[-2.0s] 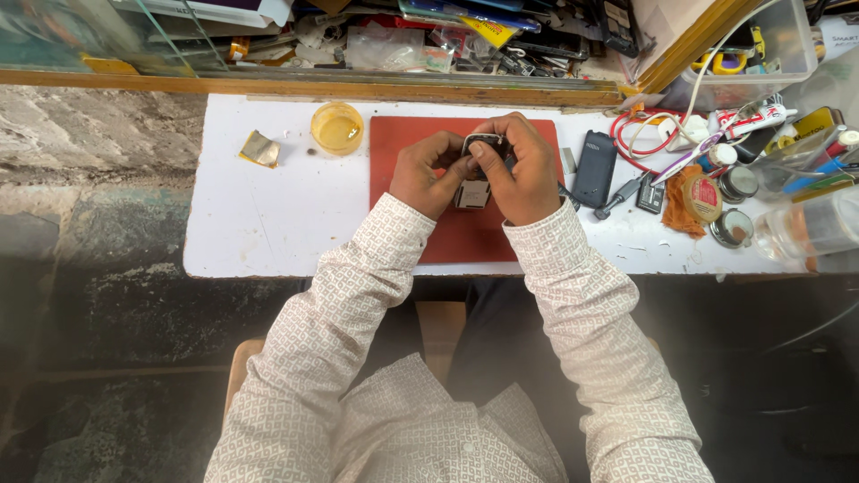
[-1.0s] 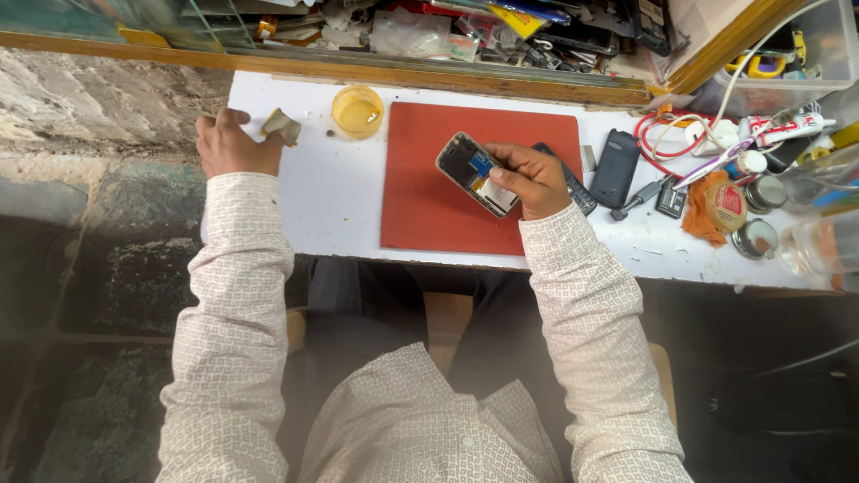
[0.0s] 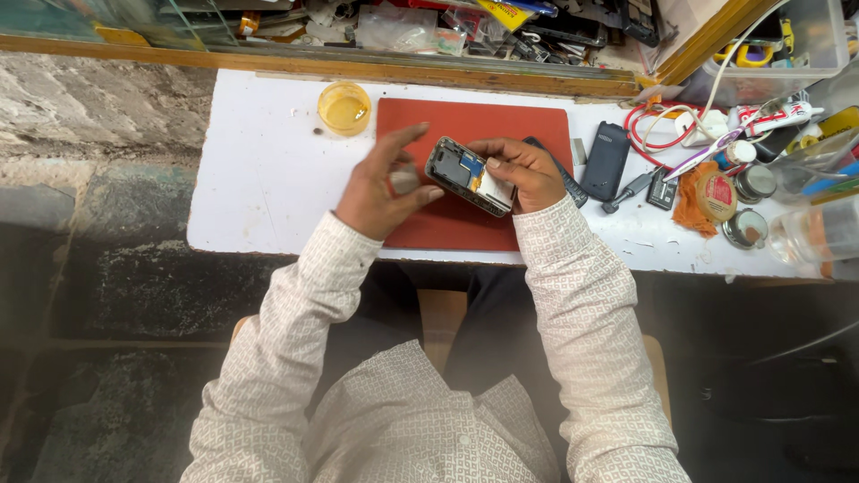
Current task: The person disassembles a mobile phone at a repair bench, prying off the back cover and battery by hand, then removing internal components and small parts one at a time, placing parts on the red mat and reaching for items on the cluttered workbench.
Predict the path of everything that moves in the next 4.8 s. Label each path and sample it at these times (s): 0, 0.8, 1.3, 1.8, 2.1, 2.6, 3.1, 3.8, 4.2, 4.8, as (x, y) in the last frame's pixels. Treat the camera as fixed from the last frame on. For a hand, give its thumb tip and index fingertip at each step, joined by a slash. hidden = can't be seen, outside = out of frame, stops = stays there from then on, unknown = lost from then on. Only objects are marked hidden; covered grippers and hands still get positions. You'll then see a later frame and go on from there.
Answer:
grey phone chassis frame: (468, 180) (452, 185) (448, 183) (445, 184) (446, 185) (447, 185) (442, 183) (445, 188) stops
blue circuit board with white label: (489, 186) (479, 180) (467, 179) (463, 183) (460, 182) (463, 181) (460, 175) (458, 182) (458, 184) (460, 188)
black plastic speaker housing: (448, 164) (431, 161) (429, 157) (425, 169) (428, 163) (432, 164) (434, 162) (433, 168) stops
left hand: (434, 194)/(419, 127) (419, 164)/(431, 136) (428, 181)/(424, 131) (410, 196)/(408, 187) (410, 209)/(416, 173) (430, 224)/(421, 175) (406, 197)/(402, 190) (427, 206)/(419, 186) stops
right hand: (491, 164)/(472, 150) (462, 190)/(453, 160) (463, 183)/(445, 158) (468, 189)/(442, 161) (458, 188)/(444, 162) (466, 194)/(451, 161) (466, 184)/(454, 159) (467, 189)/(454, 167) (462, 190)/(451, 170) (461, 196)/(454, 170)

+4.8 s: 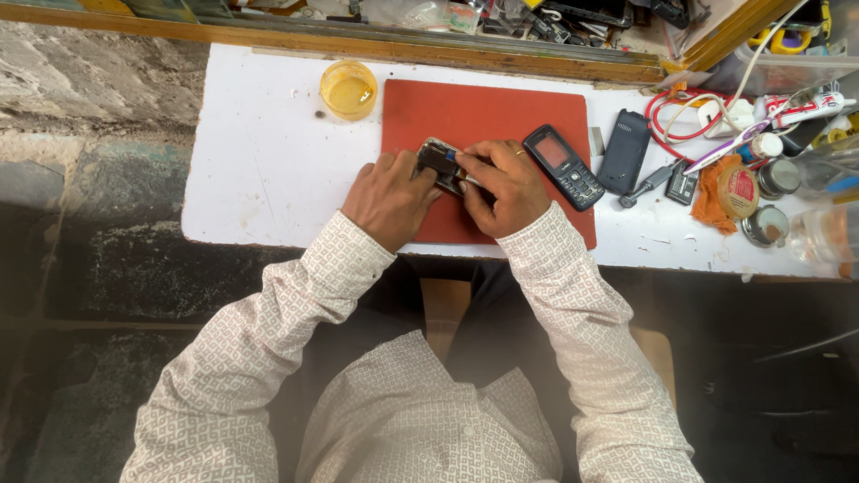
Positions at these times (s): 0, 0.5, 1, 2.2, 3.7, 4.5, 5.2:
grey phone chassis frame: (451, 180) (451, 180) (450, 181) (453, 167) (492, 149) (481, 162) (477, 166)
blue circuit board with white label: (467, 176) (468, 172) (469, 167) (473, 168) (488, 175) (475, 189) (471, 196)
black plastic speaker housing: (436, 160) (436, 160) (438, 162) (437, 149) (496, 129) (490, 134) (495, 137)
thin bent silver metal sheet: hidden (415, 176) (416, 180) (410, 163) (398, 162) (397, 157) (428, 160)
left hand: (436, 196)/(425, 179) (430, 210)/(425, 170) (408, 184)/(417, 163) (433, 159)/(406, 131) (487, 138)/(488, 117) (487, 154)/(489, 125) (476, 158)/(483, 148)
right hand: (468, 185)/(461, 157) (468, 182)/(460, 157) (466, 189)/(455, 165) (451, 191)/(451, 162) (513, 135)/(515, 119) (501, 132)/(497, 114) (494, 143)/(497, 100)

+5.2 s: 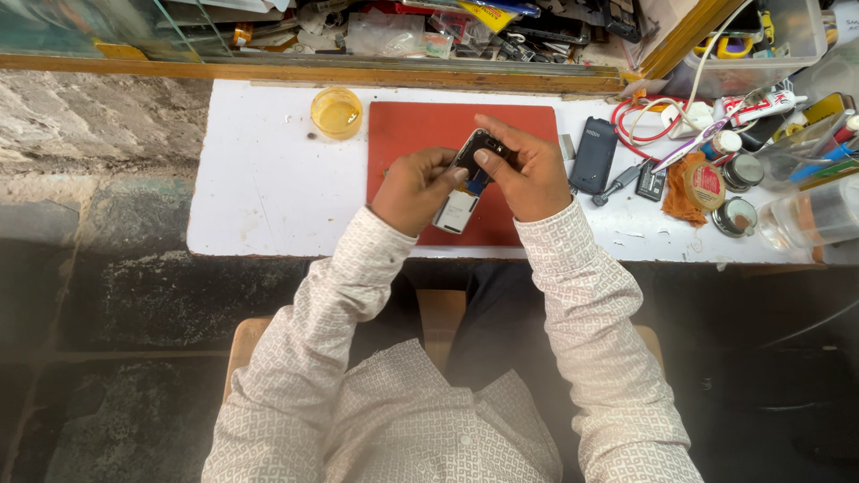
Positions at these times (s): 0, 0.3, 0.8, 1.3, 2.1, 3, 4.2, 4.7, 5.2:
grey phone chassis frame: (463, 178) (450, 186) (447, 192) (446, 192) (462, 166) (440, 181) (430, 162) (425, 169) (425, 169)
blue circuit board with white label: (459, 207) (455, 208) (453, 213) (450, 213) (473, 190) (459, 196) (461, 170) stops
black plastic speaker housing: (478, 150) (472, 153) (470, 159) (466, 159) (487, 135) (461, 139) (432, 124) (416, 126) (415, 126)
thin bent silver metal sheet: (418, 175) (430, 176) (447, 177) (445, 178) (339, 191) (317, 200) stops
left hand: (461, 170)/(468, 161) (446, 166)/(461, 165) (447, 176)/(458, 172) (445, 174)/(458, 170) (424, 192)/(428, 162) (459, 144)/(462, 122) (425, 121)/(415, 110) (408, 117)/(399, 111) (402, 108)/(394, 110)
right hand: (478, 156)/(478, 116) (472, 158)/(470, 120) (470, 170)/(465, 126) (465, 170)/(463, 127) (488, 138)/(489, 111) (479, 141)/(482, 120) (452, 181)/(466, 148) (457, 181)/(467, 153) (455, 186)/(464, 156)

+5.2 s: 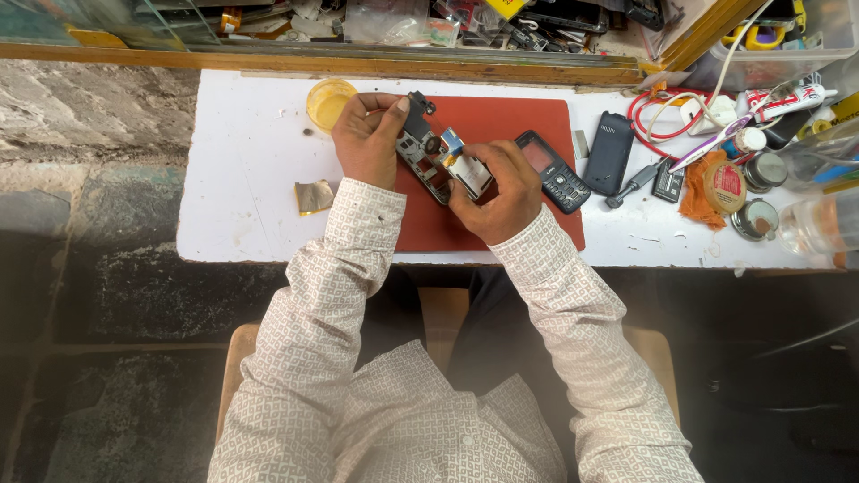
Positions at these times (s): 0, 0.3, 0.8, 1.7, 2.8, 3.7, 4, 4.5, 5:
blue circuit board with white label: (466, 169) (468, 169) (472, 165) (482, 156) (476, 159) (485, 152) (492, 151) stops
black plastic speaker housing: (416, 118) (421, 124) (435, 127) (435, 122) (429, 116) (436, 114) (429, 105) (428, 96) (426, 103)
left hand: (403, 99)/(395, 101) (409, 105)/(400, 107) (427, 116)/(414, 114) (424, 114)/(415, 105) (414, 104)/(410, 100) (434, 120)/(419, 93) (432, 118)/(420, 106) (433, 122)/(423, 113) (425, 112)/(413, 101)
right hand: (458, 182)/(468, 151) (459, 182)/(469, 148) (461, 178)/(472, 143) (473, 169)/(487, 133) (466, 172)/(482, 136) (473, 166)/(493, 132) (478, 163)/(501, 128) stops

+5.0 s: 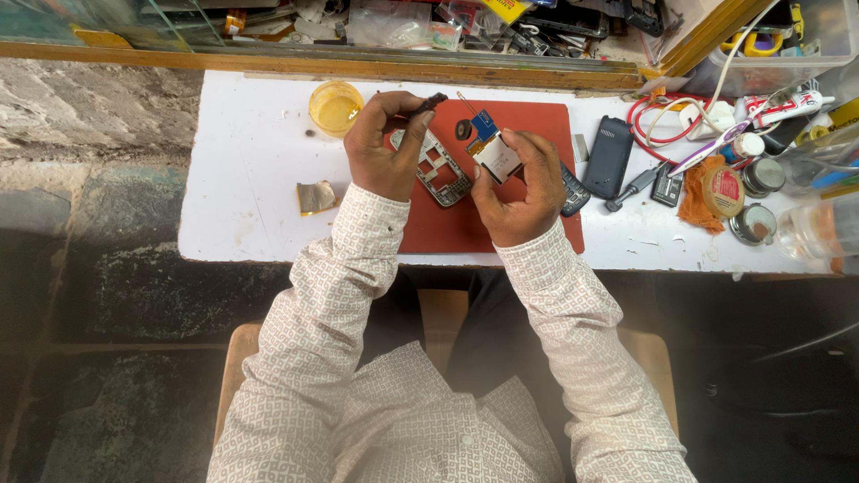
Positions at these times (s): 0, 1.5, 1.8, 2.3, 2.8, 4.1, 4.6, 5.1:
grey phone chassis frame: (434, 166) (434, 166) (434, 166) (434, 166) (434, 166) (436, 170) (449, 173) (452, 183)
blue circuit board with white label: (495, 153) (478, 167) (476, 167) (491, 162) (492, 162) (489, 158) (496, 157) (509, 165)
black plastic speaker housing: (427, 106) (424, 98) (428, 100) (418, 115) (420, 136) (419, 141) (428, 159) (426, 179)
left hand: (427, 115)/(414, 103) (407, 114)/(403, 78) (411, 115)/(406, 80) (403, 123)/(404, 90) (401, 136)/(408, 117) (433, 159)/(405, 125) (424, 163)/(411, 157) (433, 205)/(417, 155)
right hand: (481, 166)/(505, 132) (473, 183)/(483, 147) (470, 185)/(480, 149) (483, 176)/(496, 144) (481, 176)/(494, 143) (481, 174)/(492, 140) (488, 172)/(497, 137) (502, 179)/(509, 148)

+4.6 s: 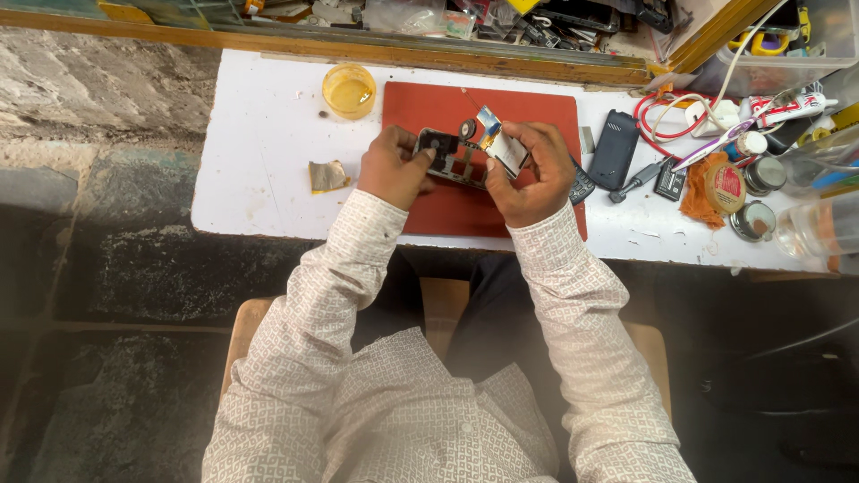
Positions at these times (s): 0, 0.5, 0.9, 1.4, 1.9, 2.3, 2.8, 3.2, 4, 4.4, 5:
grey phone chassis frame: (456, 161) (460, 170) (459, 175) (460, 175) (459, 174) (460, 173) (459, 171) (459, 173) (462, 181) (455, 174) (456, 177)
blue circuit board with white label: (503, 146) (515, 156) (502, 166) (509, 172) (509, 173) (510, 171) (509, 171) (508, 170) (511, 172) (481, 175) (485, 179)
black plastic speaker housing: (436, 148) (433, 167) (434, 169) (437, 170) (437, 168) (436, 168) (437, 168) (438, 167) (433, 160) (391, 119) (424, 153)
left hand: (432, 152)/(419, 146) (439, 193)/(426, 143) (440, 197)/(438, 149) (438, 199)/(432, 155) (438, 190)/(425, 168) (434, 196)/(424, 172) (433, 199)/(421, 175) (432, 185)/(428, 158) (427, 179)/(427, 135) (387, 138)/(364, 93) (413, 171)/(430, 124)
right hand: (495, 161)/(506, 127) (509, 169)/(517, 139) (498, 181)/(499, 149) (505, 186)/(507, 155) (506, 187)/(507, 156) (506, 186)/(508, 154) (506, 186)/(507, 154) (505, 187)/(508, 154) (507, 187)/(511, 156) (479, 191)/(478, 158) (485, 196)/(483, 164)

